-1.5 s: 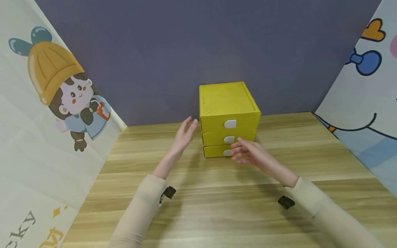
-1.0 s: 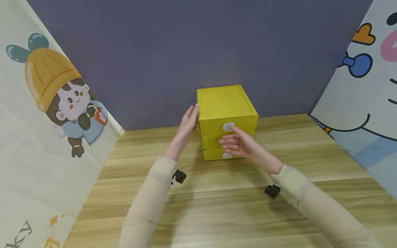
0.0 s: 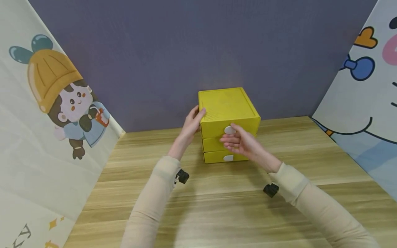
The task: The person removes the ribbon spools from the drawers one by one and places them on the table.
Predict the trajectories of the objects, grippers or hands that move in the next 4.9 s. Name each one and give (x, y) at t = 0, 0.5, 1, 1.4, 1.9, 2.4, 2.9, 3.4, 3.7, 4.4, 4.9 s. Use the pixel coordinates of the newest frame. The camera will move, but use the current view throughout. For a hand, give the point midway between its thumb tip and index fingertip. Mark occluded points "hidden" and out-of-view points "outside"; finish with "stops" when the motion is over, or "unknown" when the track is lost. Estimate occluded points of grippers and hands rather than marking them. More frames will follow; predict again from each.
yellow drawer with white handle: (230, 128) (231, 130) (231, 132) (232, 134) (233, 136) (234, 137) (235, 140) (236, 142) (237, 144) (239, 148) (239, 150)
right hand: (229, 130) (230, 133) (231, 135) (231, 137) (232, 141) (233, 144) (233, 149) (236, 154) (237, 157) (240, 166) (244, 186)

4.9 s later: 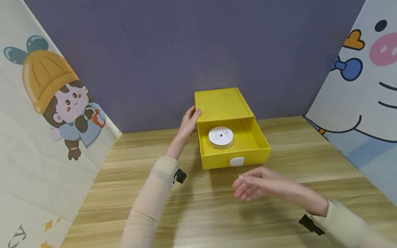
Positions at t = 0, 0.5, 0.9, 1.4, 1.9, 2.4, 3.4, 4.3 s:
white ribbon spool: (221, 137) (221, 137) (220, 137) (220, 137) (221, 138) (218, 138) (258, 122) (289, 142)
right hand: (239, 183) (228, 142) (217, 138) (218, 140) (220, 143) (217, 143) (258, 123) (288, 143)

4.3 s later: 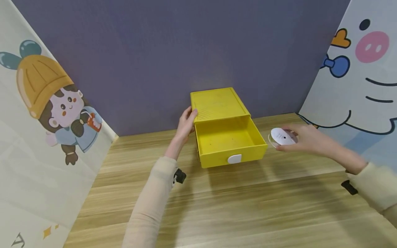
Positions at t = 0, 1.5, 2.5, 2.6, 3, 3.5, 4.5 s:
white ribbon spool: (283, 138) (262, 175) stops
right hand: (282, 139) (262, 177) (262, 179) (262, 177) (248, 175) (239, 161) (235, 159)

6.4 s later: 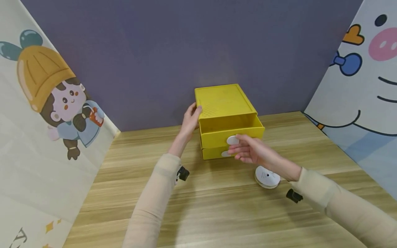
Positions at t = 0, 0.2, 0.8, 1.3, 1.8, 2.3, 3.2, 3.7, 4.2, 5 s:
yellow drawer with white handle: (231, 133) (231, 133) (230, 129) (229, 127) stops
right hand: (235, 142) (234, 141) (232, 134) (230, 131) (229, 127) (229, 129) (227, 144) (228, 142) (228, 142) (229, 145)

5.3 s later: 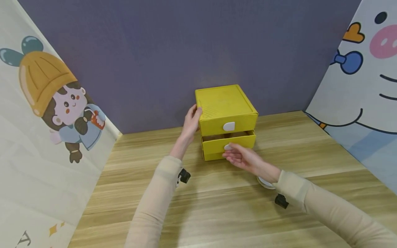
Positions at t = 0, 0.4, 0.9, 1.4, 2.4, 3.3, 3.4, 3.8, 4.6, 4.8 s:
yellow drawer with white handle: (229, 145) (229, 146) (230, 148) (231, 150) (233, 154) (234, 157) (234, 158) (236, 159) stops
right hand: (230, 147) (230, 150) (231, 153) (232, 158) (235, 165) (235, 170) (235, 171) (238, 174) (238, 184) (238, 190)

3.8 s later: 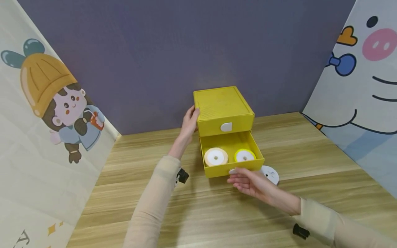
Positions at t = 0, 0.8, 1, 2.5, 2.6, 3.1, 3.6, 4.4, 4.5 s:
peach ribbon spool: (216, 158) (216, 158) (216, 158) (215, 161) (215, 161) (216, 159) (228, 148) (269, 143) (272, 143)
right hand: (235, 173) (235, 183) (235, 189) (217, 160) (217, 160) (218, 160) (230, 148) (271, 145) (275, 146)

